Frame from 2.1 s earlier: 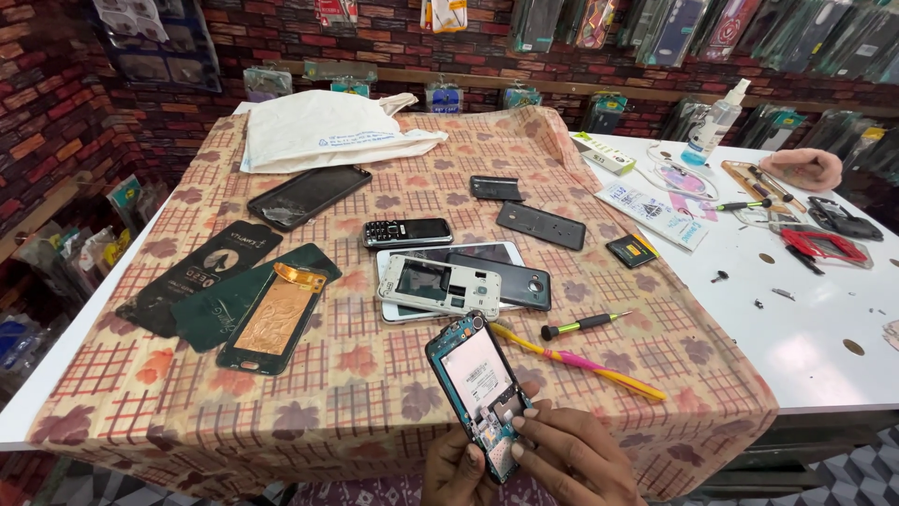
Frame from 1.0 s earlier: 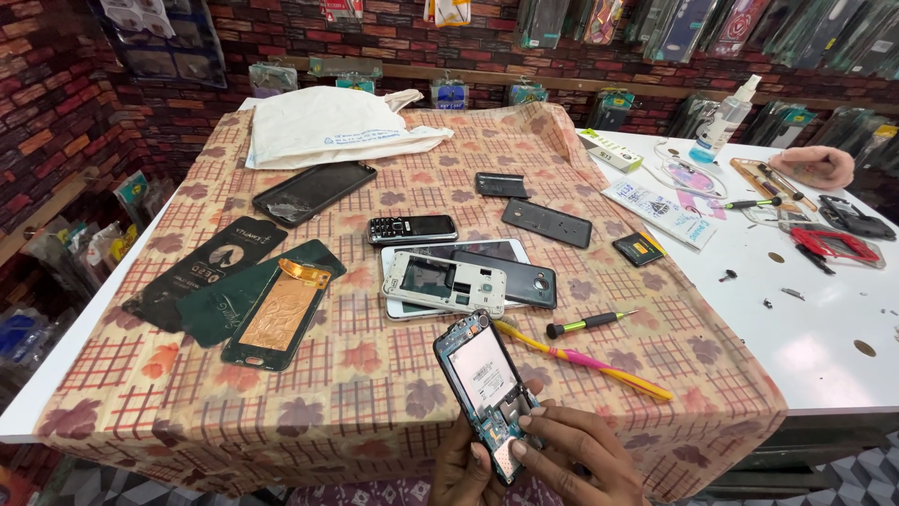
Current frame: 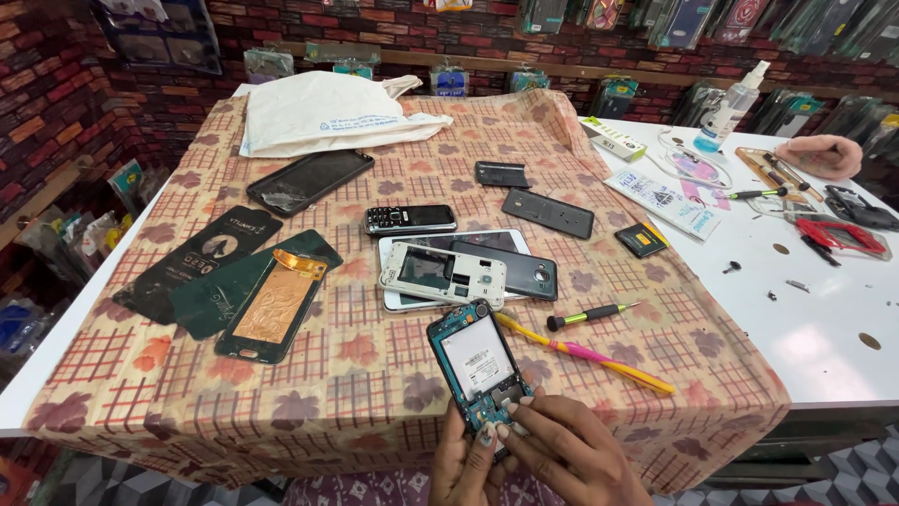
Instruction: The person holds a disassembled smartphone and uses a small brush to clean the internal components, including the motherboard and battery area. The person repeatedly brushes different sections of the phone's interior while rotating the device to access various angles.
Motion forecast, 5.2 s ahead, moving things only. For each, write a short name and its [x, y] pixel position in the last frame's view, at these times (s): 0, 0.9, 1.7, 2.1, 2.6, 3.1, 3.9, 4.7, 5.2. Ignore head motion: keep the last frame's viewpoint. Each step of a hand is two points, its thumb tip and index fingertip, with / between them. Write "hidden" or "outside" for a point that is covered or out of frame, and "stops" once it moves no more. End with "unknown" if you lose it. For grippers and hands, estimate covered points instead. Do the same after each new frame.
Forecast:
teal phone motherboard: [496, 415] [502, 417] [505, 423] [505, 429] [504, 430] [516, 419] [506, 427] [587, 390] [580, 389]
left hand: [486, 423]/[476, 375] [482, 416]/[467, 373] [482, 420]/[472, 372] [483, 424]/[472, 376] [467, 418]/[484, 380] [470, 420]/[489, 382] [472, 418]/[495, 384] [479, 424]/[495, 382] [480, 421]/[500, 379]
right hand: [527, 458]/[508, 427] [522, 440]/[546, 401] [542, 434]/[548, 392] [531, 445]/[510, 433] [535, 443]/[511, 430] [542, 438]/[542, 413] [539, 452]/[521, 432] [599, 415]/[606, 360] [589, 412]/[596, 348]

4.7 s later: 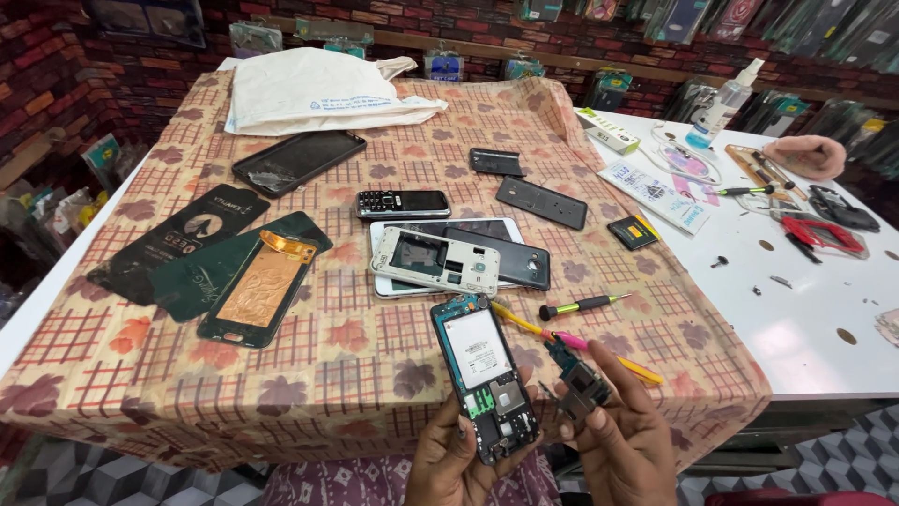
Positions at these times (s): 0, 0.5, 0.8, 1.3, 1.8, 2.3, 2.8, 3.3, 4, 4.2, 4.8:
teal phone motherboard: [577, 381] [571, 380] [548, 400] [530, 414] [515, 415] stops
right hand: [589, 406]/[596, 351] [580, 402]/[587, 339] [552, 425]/[552, 380] [537, 440]/[544, 386] [517, 448]/[512, 401] [527, 439]/[500, 409] [517, 441]/[502, 407] [523, 442]/[506, 407] [528, 442]/[508, 412] [522, 448]/[509, 411] [515, 449]/[536, 387]

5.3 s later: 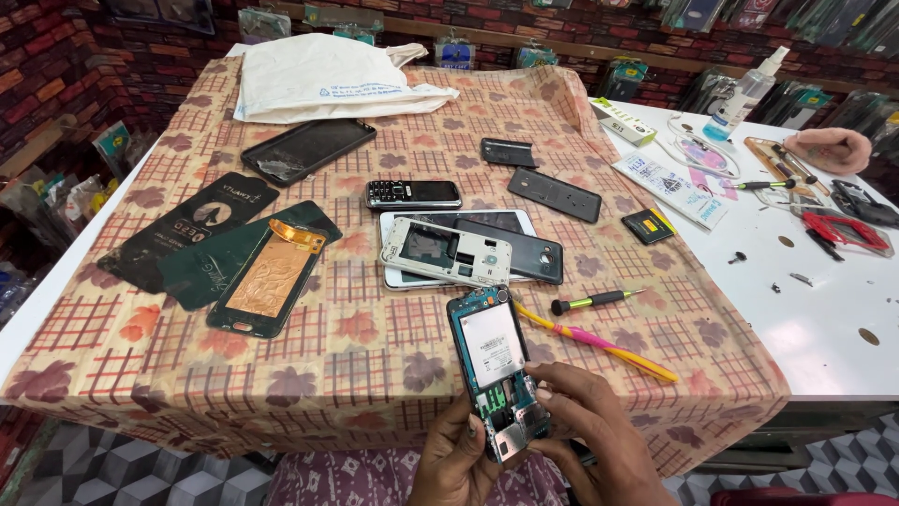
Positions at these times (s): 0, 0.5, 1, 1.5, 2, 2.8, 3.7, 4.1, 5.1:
disassembled smartphone chassis: [497, 368] [504, 375] [517, 386] [539, 404] [544, 409] [542, 402] [541, 400] [539, 400] [530, 393]
teal phone motherboard: [523, 416] [537, 417] [580, 390] [563, 416] [535, 430] [529, 435] stops
left hand: [476, 415]/[498, 385] [468, 406]/[498, 393] [482, 408]/[513, 406] [502, 418]/[538, 412] [502, 408]/[543, 419] [498, 416]/[535, 412] [500, 418]/[534, 410] [502, 420]/[535, 410] [494, 425]/[524, 404]
right hand: [526, 446]/[540, 395] [545, 443]/[561, 394] [585, 404]/[611, 347] [583, 409]/[591, 359] [548, 429]/[547, 398] [529, 459]/[536, 417] [536, 456]/[532, 417] [538, 458]/[534, 413] [573, 437]/[552, 405]

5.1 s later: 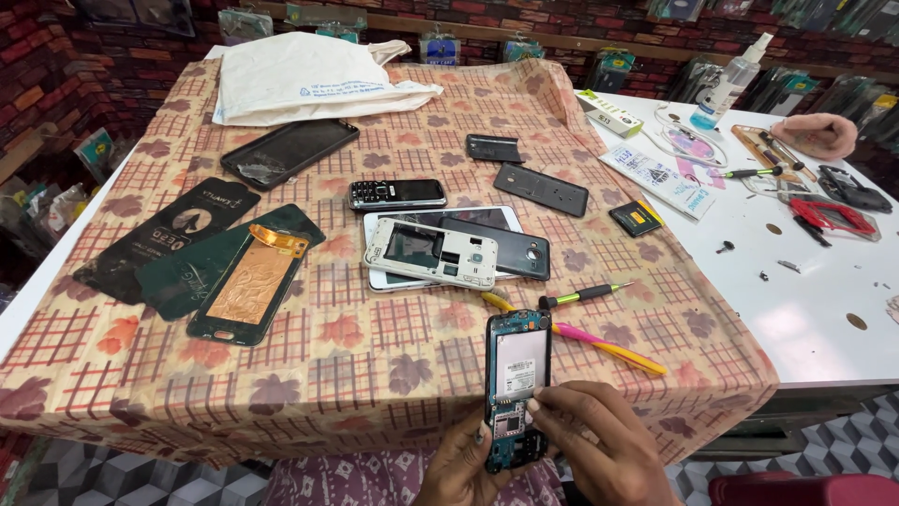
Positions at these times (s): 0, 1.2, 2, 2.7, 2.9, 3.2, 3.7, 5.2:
disassembled smartphone chassis: [517, 391] [514, 394] [512, 392] [507, 387] [509, 387] [514, 389] [502, 382] [497, 381]
teal phone motherboard: [511, 429] [510, 433] [509, 429] [509, 427] [528, 429] [571, 400] [538, 403] [519, 415]
left hand: [483, 424]/[513, 401] [480, 424]/[517, 399] [484, 427]/[519, 406] [479, 423]/[509, 403] [486, 424]/[509, 399] [498, 431]/[523, 392] [472, 426]/[500, 397] [456, 410]/[500, 391]
right hand: [559, 434]/[536, 403] [543, 437]/[533, 411] [541, 427]/[534, 406] [535, 425]/[536, 402] [557, 430]/[558, 404] [595, 437]/[590, 415] [507, 455]/[507, 431] [552, 452]/[547, 380]

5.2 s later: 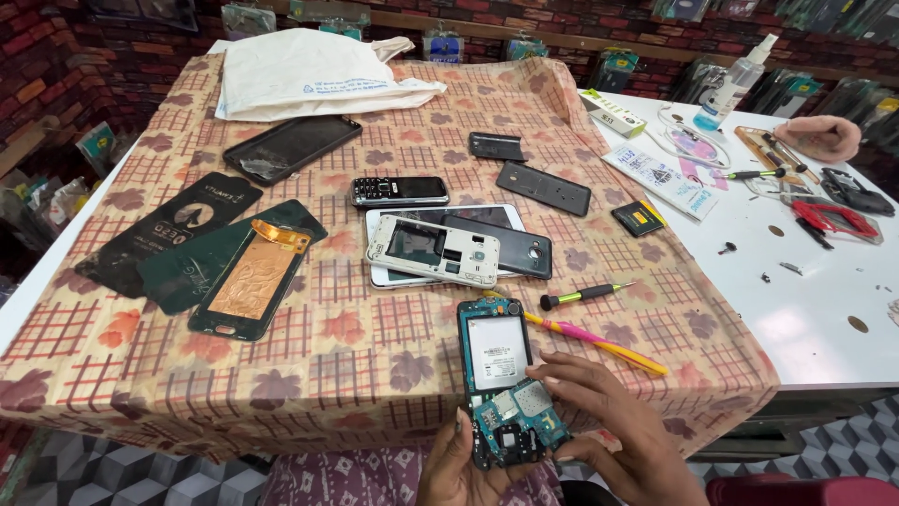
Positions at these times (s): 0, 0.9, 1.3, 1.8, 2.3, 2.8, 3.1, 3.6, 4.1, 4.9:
teal phone motherboard: [521, 413] [517, 424] [515, 424] [511, 423] [501, 418] stops
left hand: [457, 409]/[501, 390] [483, 428]/[516, 406] [486, 429]/[517, 407] [484, 428]/[513, 407] [467, 418]/[498, 391] [456, 418]/[491, 392] [460, 419]/[497, 395] [460, 417]/[496, 397] [465, 423]/[501, 396] [456, 424]/[493, 398]
right hand: [554, 451]/[550, 379] [541, 467]/[533, 393] [536, 458]/[530, 392] [534, 460]/[531, 399] [547, 451]/[541, 395] [530, 479]/[524, 421] [532, 469]/[518, 431] [528, 467]/[516, 435] [489, 478]/[487, 445] [483, 467]/[469, 441]

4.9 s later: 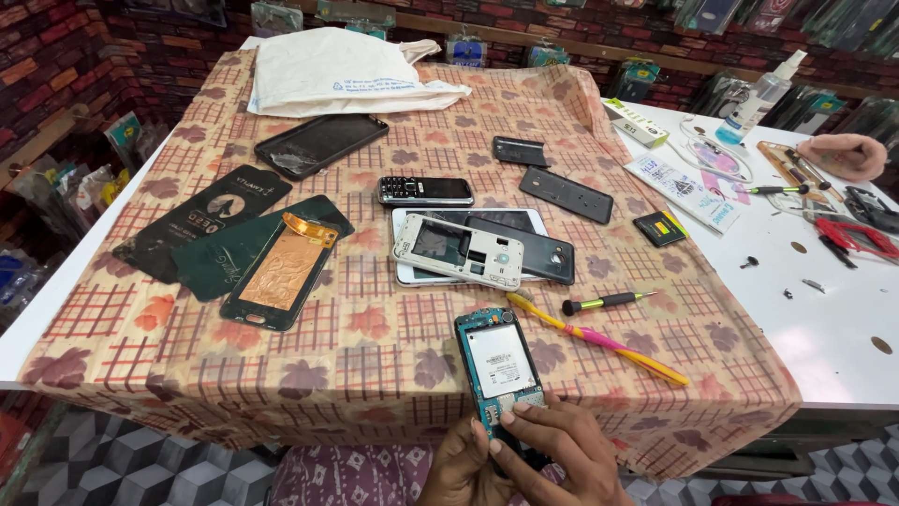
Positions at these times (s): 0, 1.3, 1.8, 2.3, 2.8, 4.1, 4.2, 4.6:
disassembled smartphone chassis: [506, 387] [494, 378] [508, 381] [503, 390] [490, 391] [476, 386] stops
teal phone motherboard: [517, 413] [515, 411] [523, 415] [519, 426] [507, 426] [492, 419] stops
yellow and pink toothbrush: [598, 339] [598, 339] [598, 339] [598, 339] [592, 341] [576, 447] [586, 435] [598, 403]
left hand: [474, 422]/[509, 398] [480, 409]/[498, 386] [496, 406]/[503, 392] [474, 405]/[498, 390] [463, 402]/[483, 376] [438, 409]/[484, 365] [441, 408]/[488, 365] [441, 402]/[487, 370]
right hand: [503, 464]/[490, 438] [549, 425]/[550, 401] [553, 410]/[550, 400] [549, 418]/[554, 399] [618, 361]/[620, 336] [613, 448]/[582, 427] [617, 444]/[586, 419] [630, 423]/[602, 398]

